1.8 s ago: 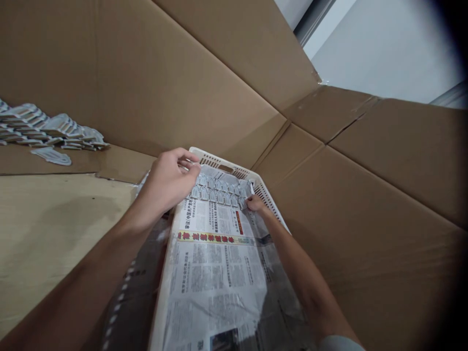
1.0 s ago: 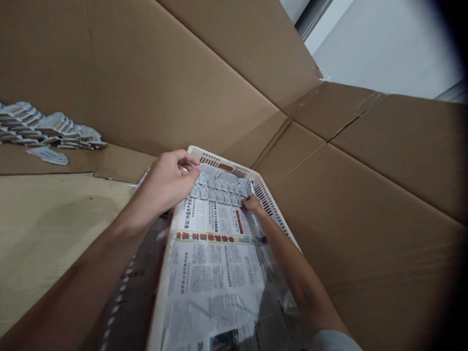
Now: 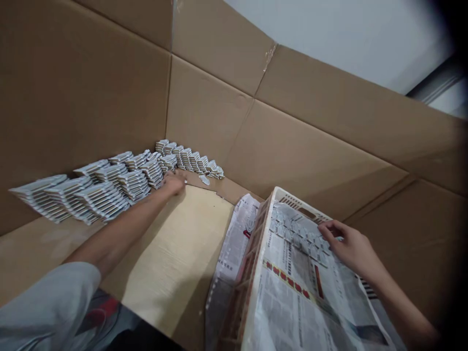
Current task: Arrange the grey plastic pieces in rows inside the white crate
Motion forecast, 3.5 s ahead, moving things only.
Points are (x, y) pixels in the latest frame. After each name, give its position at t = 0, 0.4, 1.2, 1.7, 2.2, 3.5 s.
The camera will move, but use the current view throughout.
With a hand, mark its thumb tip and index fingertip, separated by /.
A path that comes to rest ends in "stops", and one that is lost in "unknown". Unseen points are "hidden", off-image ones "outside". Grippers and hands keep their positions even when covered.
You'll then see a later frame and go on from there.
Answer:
small bunch of grey plastic pieces: (173, 190) (171, 194) (311, 193) (298, 191) (298, 189) (301, 193)
grey arch-shaped plastic piece: hidden hidden (290, 202) (348, 241) (335, 258) (333, 259)
right hand: (321, 227)/(321, 232) (320, 233)/(319, 239) (296, 201)/(290, 208) (345, 240)/(343, 240) (337, 261)/(338, 259) (330, 261)/(333, 261)

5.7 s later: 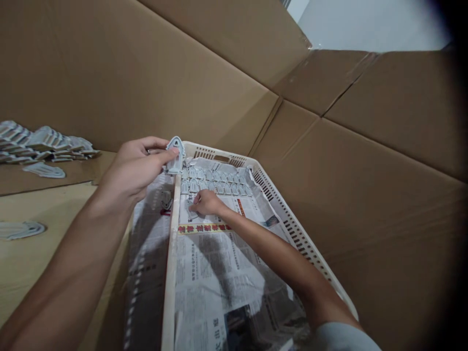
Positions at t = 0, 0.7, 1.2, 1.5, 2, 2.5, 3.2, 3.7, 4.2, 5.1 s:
small bunch of grey plastic pieces: (175, 155) (182, 158) (188, 165) (201, 205) (200, 204) hidden hidden hidden hidden hidden
grey arch-shaped plastic piece: (20, 230) (20, 230) (20, 230) (20, 230) (20, 230) (136, 210) (214, 196) (211, 214) hidden hidden
grey arch-shaped plastic piece: (193, 209) (186, 202) (186, 206) stops
left hand: (181, 152)/(176, 147) (186, 155)/(180, 151) (191, 161)/(188, 158) (169, 143)/(168, 149) (164, 148)/(165, 154) unknown
right hand: (190, 209)/(196, 209) (184, 200)/(187, 206) (190, 164)/(193, 168) (199, 202)/(205, 206) (197, 199)/(201, 208) (197, 189)/(199, 197) (214, 196)/(216, 199) (203, 209)/(209, 209) (202, 201)/(208, 206) (192, 205)/(198, 209)

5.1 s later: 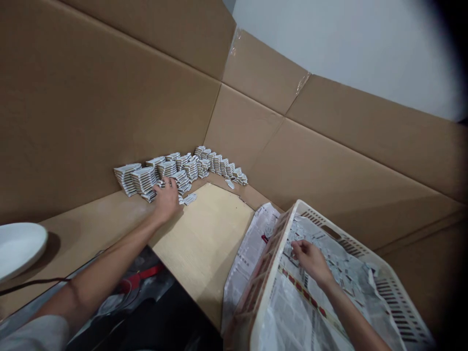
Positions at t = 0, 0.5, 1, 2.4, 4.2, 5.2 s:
large bunch of grey plastic pieces: (165, 189) (168, 189) hidden (253, 211) (247, 216) (258, 219)
grey arch-shaped plastic piece: hidden hidden hidden hidden (264, 222) (327, 280)
right hand: (292, 242)/(292, 250) (290, 237)/(290, 250) (278, 225)/(276, 234) (319, 266)/(323, 269) (263, 221)/(276, 221) (319, 275)/(322, 279)

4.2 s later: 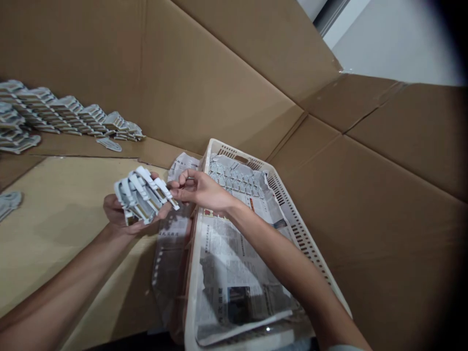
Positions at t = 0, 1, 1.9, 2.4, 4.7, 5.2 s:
large bunch of grey plastic pieces: (142, 196) (165, 190) (166, 198) (164, 207) (171, 191) (171, 191)
grey arch-shaped plastic piece: (167, 194) (244, 203) hidden hidden (244, 201) (244, 201)
grey arch-shaped plastic piece: hidden hidden hidden (193, 187) (256, 207) (257, 207)
left hand: (126, 193)/(155, 176) (165, 187)/(176, 176) (162, 199)/(186, 189) (157, 206)/(185, 204) (179, 194)/(189, 181) (179, 194)/(189, 181)
right hand: (163, 196)/(183, 185) (238, 202)/(241, 203) (216, 176)/(214, 174) (191, 194)/(200, 187) (259, 213)/(259, 211) (256, 214)/(261, 213)

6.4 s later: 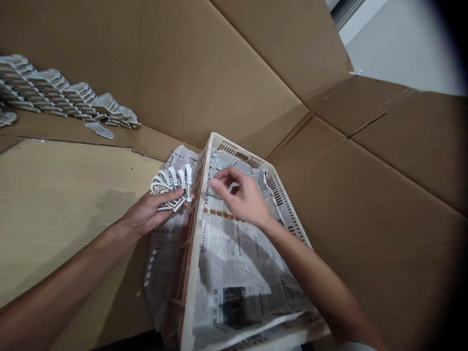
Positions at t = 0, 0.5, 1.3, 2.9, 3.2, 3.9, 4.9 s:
large bunch of grey plastic pieces: (172, 187) (171, 189) (173, 191) (175, 194) (175, 196) (173, 193) (162, 199)
grey arch-shaped plastic piece: (189, 181) (248, 183) (256, 203) stops
left hand: (186, 194)/(186, 186) (188, 193)/(187, 185) (187, 194)/(188, 187) (191, 197)/(195, 198) (192, 197)/(190, 198) (190, 196)/(186, 201) (174, 206)/(180, 200)
right hand: (214, 182)/(218, 183) (240, 184)/(239, 186) (255, 205)/(259, 203) (261, 216)/(263, 212) unknown

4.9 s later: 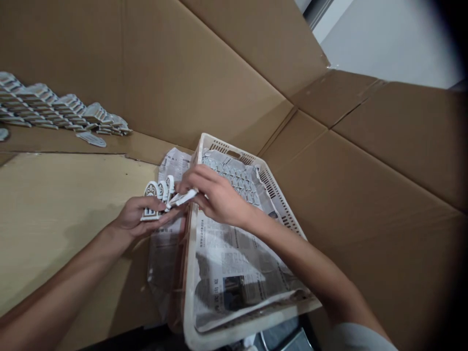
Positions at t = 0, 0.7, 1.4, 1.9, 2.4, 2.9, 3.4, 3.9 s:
large bunch of grey plastic pieces: (157, 199) (151, 190) (156, 190) (161, 192) (160, 196) (158, 192) (161, 188) (168, 184)
grey arch-shaped plastic piece: (183, 198) (208, 217) (199, 209) (204, 202) (204, 202) (204, 202) hidden hidden
grey arch-shaped plastic piece: hidden hidden hidden hidden (185, 187) (214, 207) (206, 202) hidden
left hand: (168, 205)/(174, 198) (167, 198)/(168, 189) (171, 198)/(171, 188) (174, 199)/(176, 186) (173, 201)/(173, 191) (169, 190)/(171, 186) (165, 201)/(175, 181) (176, 197)/(176, 186)
right hand: (191, 191)/(184, 194) (204, 230)/(204, 211) (194, 218)/(191, 206) (205, 193)/(200, 190) (185, 188)/(189, 185) (209, 217)/(213, 199) (203, 213)/(204, 195) (168, 192)/(166, 180)

